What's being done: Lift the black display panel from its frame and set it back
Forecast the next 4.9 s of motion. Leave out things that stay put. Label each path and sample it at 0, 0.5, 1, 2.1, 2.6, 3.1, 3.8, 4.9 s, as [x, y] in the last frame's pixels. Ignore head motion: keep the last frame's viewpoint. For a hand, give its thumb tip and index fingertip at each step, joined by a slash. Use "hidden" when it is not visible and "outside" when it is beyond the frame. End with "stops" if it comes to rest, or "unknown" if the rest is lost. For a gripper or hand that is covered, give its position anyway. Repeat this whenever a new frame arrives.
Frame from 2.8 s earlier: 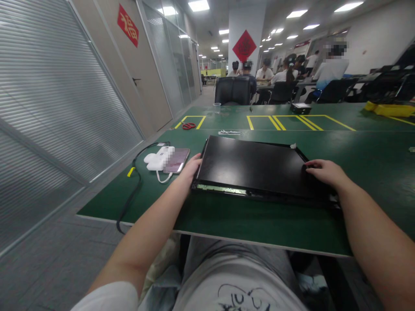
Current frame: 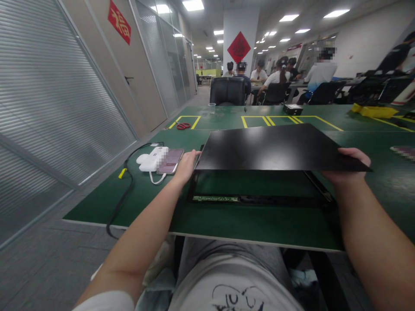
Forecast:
black display panel: [272, 149] [310, 149] [342, 149] hidden hidden [308, 145] [271, 151] [240, 160]
left hand: [196, 149]/[203, 155] [203, 170]/[204, 163] [204, 172]/[205, 165] [205, 173]/[205, 166] [205, 174]/[205, 166] [204, 172]/[205, 165] [200, 156]/[199, 155] [188, 150]/[186, 142]

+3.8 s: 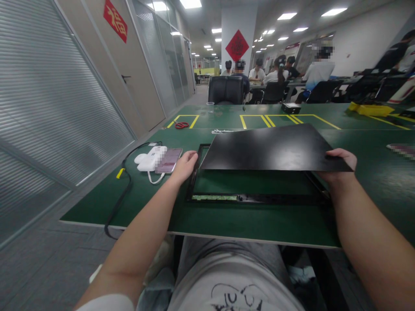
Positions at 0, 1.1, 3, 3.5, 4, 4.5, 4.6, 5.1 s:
black display panel: [269, 149] [239, 159] [247, 164] stops
left hand: [198, 155]/[198, 154] [186, 149]/[184, 142] [200, 156]/[199, 150] [200, 158]/[200, 150] [201, 158]/[199, 151] [201, 158]/[199, 154] stops
right hand: [324, 152]/[315, 142] [299, 159]/[298, 155] [306, 158]/[307, 161] [305, 160]/[304, 162] stops

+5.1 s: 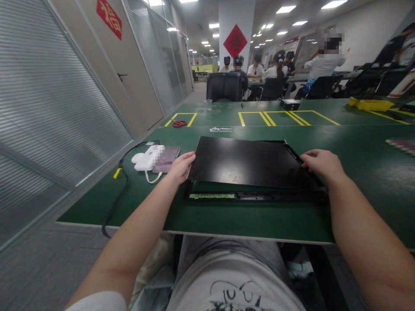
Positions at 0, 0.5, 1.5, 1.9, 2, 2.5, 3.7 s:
left hand: [199, 157]/[196, 153] [199, 158]/[196, 153] [204, 163]/[196, 159] [202, 170]/[196, 163] [202, 169]/[197, 163] [200, 161]/[194, 154] [200, 169]/[200, 165]

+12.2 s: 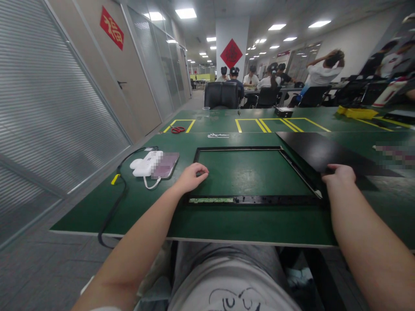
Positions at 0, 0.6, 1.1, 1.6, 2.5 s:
black display panel: hidden hidden [297, 144] [274, 133] [264, 115]
left hand: [207, 175]/[208, 176] [207, 174]/[207, 175] [204, 170]/[205, 168] [197, 157]/[192, 151] [191, 154]/[180, 149]

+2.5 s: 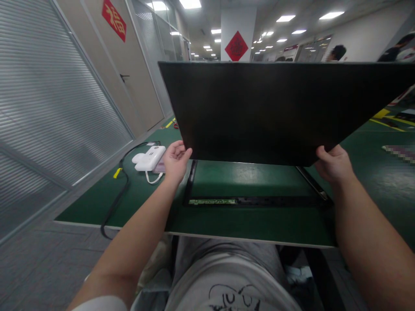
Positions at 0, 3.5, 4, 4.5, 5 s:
black display panel: [269, 111] hidden [245, 152] [240, 158] [245, 166]
left hand: [193, 150]/[182, 144] [193, 140]/[198, 143] [189, 150]/[190, 149] [191, 161]/[194, 146] [199, 168]/[195, 150]

